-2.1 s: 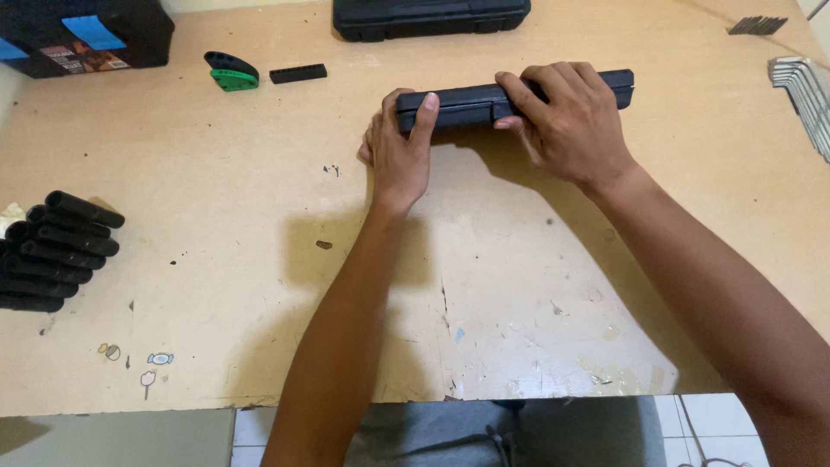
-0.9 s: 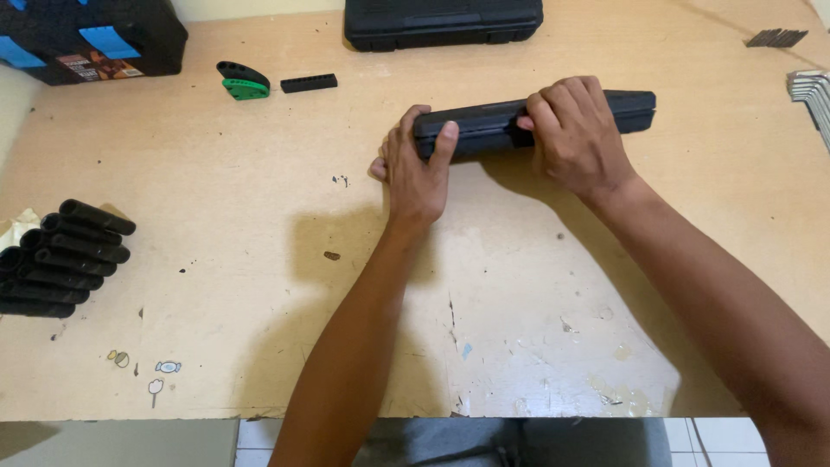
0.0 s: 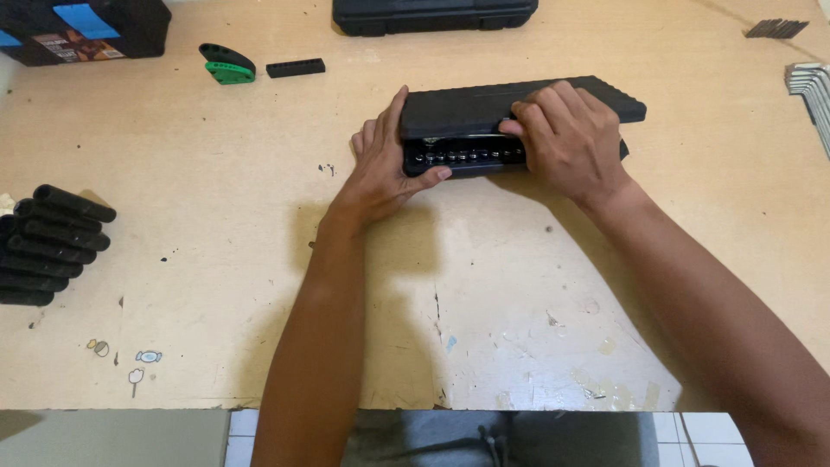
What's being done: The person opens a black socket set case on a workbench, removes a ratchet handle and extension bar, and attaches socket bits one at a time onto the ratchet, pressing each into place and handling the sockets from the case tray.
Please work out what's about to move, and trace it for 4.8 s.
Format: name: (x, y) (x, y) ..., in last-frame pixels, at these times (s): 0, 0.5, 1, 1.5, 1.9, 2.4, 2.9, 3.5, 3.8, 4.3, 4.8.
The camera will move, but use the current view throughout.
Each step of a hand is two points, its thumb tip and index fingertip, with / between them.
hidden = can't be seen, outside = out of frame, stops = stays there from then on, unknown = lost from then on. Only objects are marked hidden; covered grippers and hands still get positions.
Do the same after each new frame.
black socket set case: (519, 127) (506, 113) (495, 99) (492, 104) (481, 111) (478, 117) (480, 114) (474, 119) stops
chrome ratchet handle: hidden (464, 176) (464, 176) (464, 176) (464, 176) (464, 176) (464, 176) (464, 176) (464, 176) (464, 176) (398, 192)
left hand: (456, 182)/(403, 88) (454, 198)/(387, 87) (444, 206)/(390, 92) (438, 210)/(390, 94) (432, 190)/(391, 101) (398, 125)/(393, 111) (393, 124)/(390, 109) (382, 121)/(384, 110) (377, 123)/(378, 107) (384, 138)/(384, 150) (384, 141)/(393, 147)
right hand: (498, 119)/(522, 113) (513, 34)/(535, 34) unknown

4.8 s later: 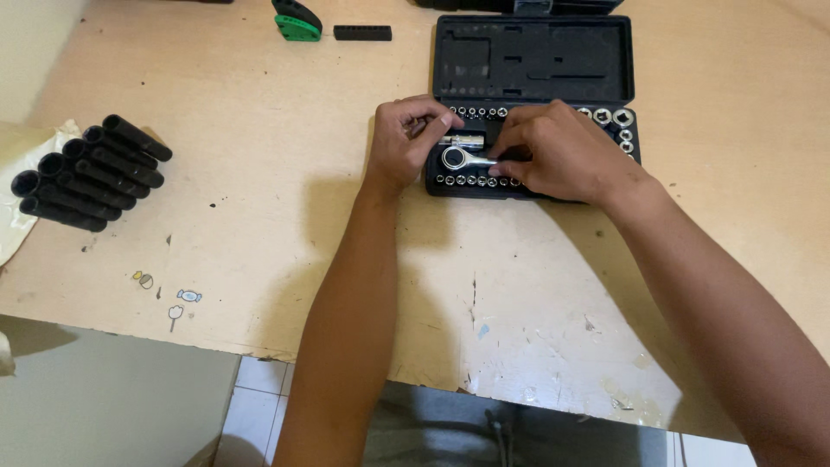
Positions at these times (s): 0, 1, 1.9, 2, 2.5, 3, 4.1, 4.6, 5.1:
chrome ratchet handle: (503, 165) (615, 150) outside outside (822, 109) (811, 75) (783, 83) (761, 82) (756, 76)
left hand: (448, 117)/(456, 124) (539, 119)/(555, 76) (815, 97)/(810, 87) (826, 85)/(821, 73) (759, 93)/(752, 57) (734, 113)/(747, 51) (741, 112)/(745, 63) (756, 106)/(747, 67) (757, 104)/(752, 72)
right hand: (496, 172)/(497, 154) (579, 134)/(576, 135) outside/(812, 151) outside/(826, 139) (796, 82)/(790, 73) (780, 65)/(781, 50) (763, 60)/(775, 46) (771, 64)/(764, 43) (763, 58)/(766, 36)

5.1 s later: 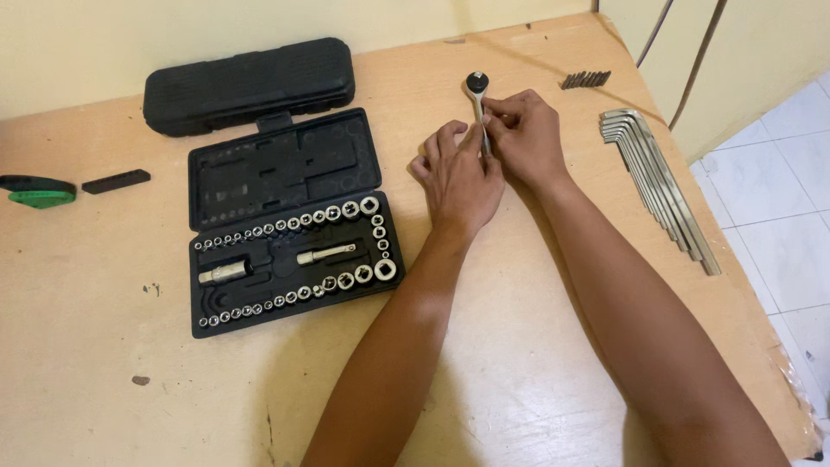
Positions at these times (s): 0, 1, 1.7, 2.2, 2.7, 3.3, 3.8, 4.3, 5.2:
long chrome spark plug socket: (223, 272) (223, 272) (223, 272) (223, 272) (211, 258) (215, 253) (214, 251) (192, 235) (193, 228)
left hand: (490, 159)/(481, 131) (492, 155)/(478, 125) (482, 143)/(483, 114) (342, 203)/(356, 185) (211, 256)/(203, 238) (217, 254)/(209, 241) (216, 258)/(203, 244) (203, 254)/(183, 235) (187, 243)/(175, 235)
right hand: (486, 117)/(484, 99) (485, 116)/(483, 99) (488, 118)/(490, 99) (414, 151)/(408, 138) (240, 253)/(237, 240) (241, 254)/(244, 235) (238, 241)/(240, 228) (219, 214)/(218, 199) (241, 209)/(236, 211)

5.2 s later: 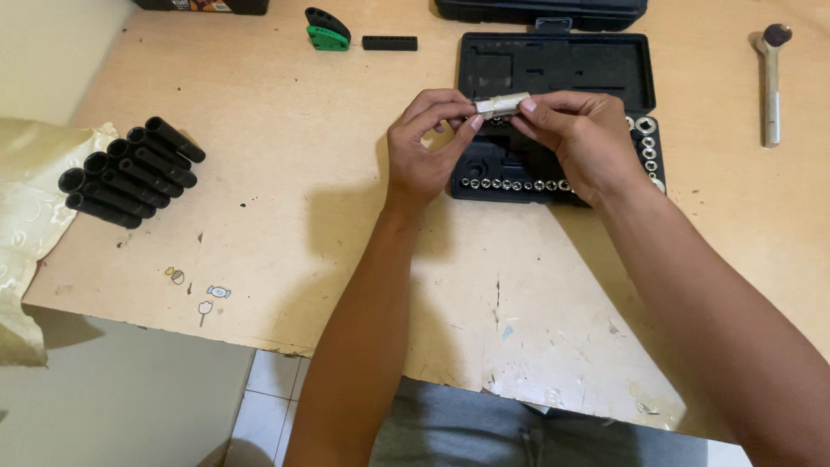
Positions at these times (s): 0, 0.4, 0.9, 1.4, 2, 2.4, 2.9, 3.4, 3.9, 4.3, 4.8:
long chrome spark plug socket: (502, 105) (537, 119) (749, 88) (792, 51) (758, 14) (752, 18) (759, 13) stops
left hand: (478, 120)/(474, 109) (503, 130)/(499, 119) (748, 115)/(741, 66) (788, 65)/(787, 38) (750, 25)/(749, 12) (728, 32)/(733, 25) (739, 40)/(734, 19) (741, 39)/(738, 18) (770, 27)/(748, 12) (775, 26)/(752, 13) (756, 30)/(749, 2)
right hand: (531, 102)/(522, 104) (564, 121)/(562, 94) (737, 119)/(728, 94) (820, 104)/(817, 82) (817, 43)/(806, 40) (807, 43)/(798, 37) (774, 45)/(799, 16) stops

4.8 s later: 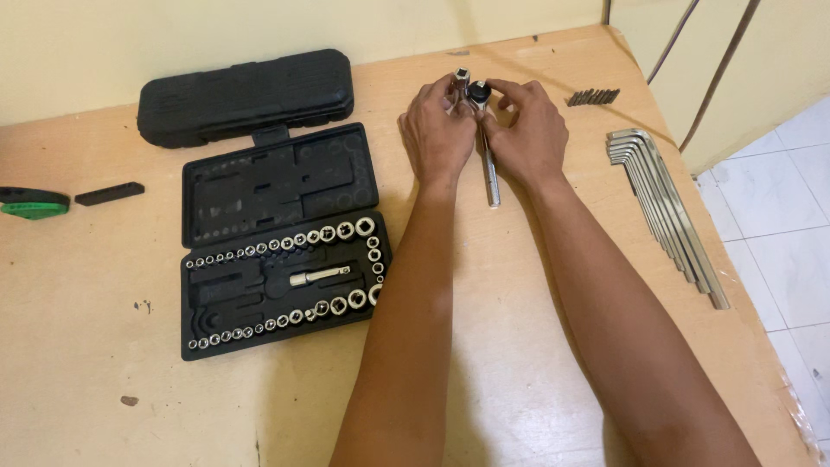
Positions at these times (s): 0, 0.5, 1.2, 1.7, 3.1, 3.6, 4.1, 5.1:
chrome extension bar: (319, 275) (319, 275) (319, 275) (319, 275) (319, 275) (319, 275) (319, 275) (333, 250)
left hand: (465, 103)/(452, 78) (472, 98)/(456, 81) (465, 96)/(453, 77) (465, 105)/(451, 76) (459, 110)/(451, 85) (454, 114)/(441, 83) (472, 147)/(432, 105) (284, 247)/(281, 245)
right hand: (483, 116)/(489, 85) (483, 116)/(489, 85) (484, 115)/(486, 83) (484, 116)/(491, 82) (482, 115)/(495, 76) (480, 117)/(499, 82) (487, 136)/(519, 89) (339, 251)/(334, 236)

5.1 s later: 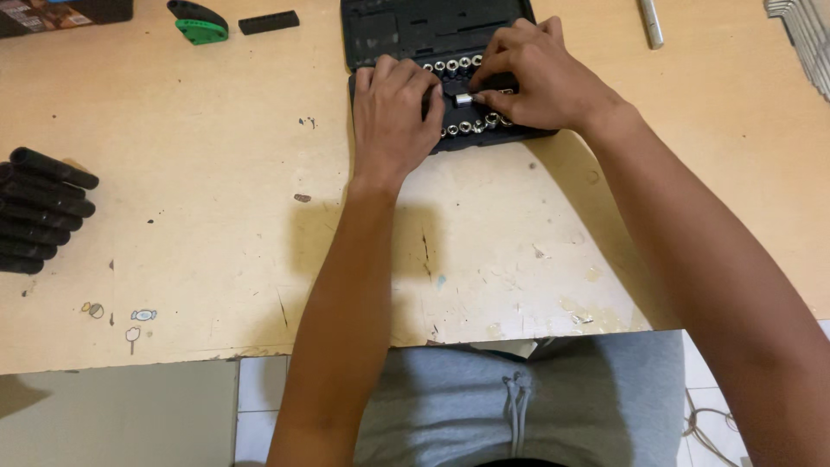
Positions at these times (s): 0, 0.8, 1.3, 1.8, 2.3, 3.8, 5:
chrome extension bar: (482, 96) (473, 100) (474, 98) (460, 63) (467, 71) outside outside
left hand: (438, 89)/(434, 88) (436, 98)/(432, 98) (435, 99)/(433, 97) (437, 77)/(432, 46) (438, 75)/(432, 54) (652, 33)/outside (672, 34)/outside
right hand: (482, 103)/(477, 89) (469, 105)/(461, 101) (485, 98)/(460, 89) (444, 72)/(439, 24) (464, 83)/(468, 49) outside outside

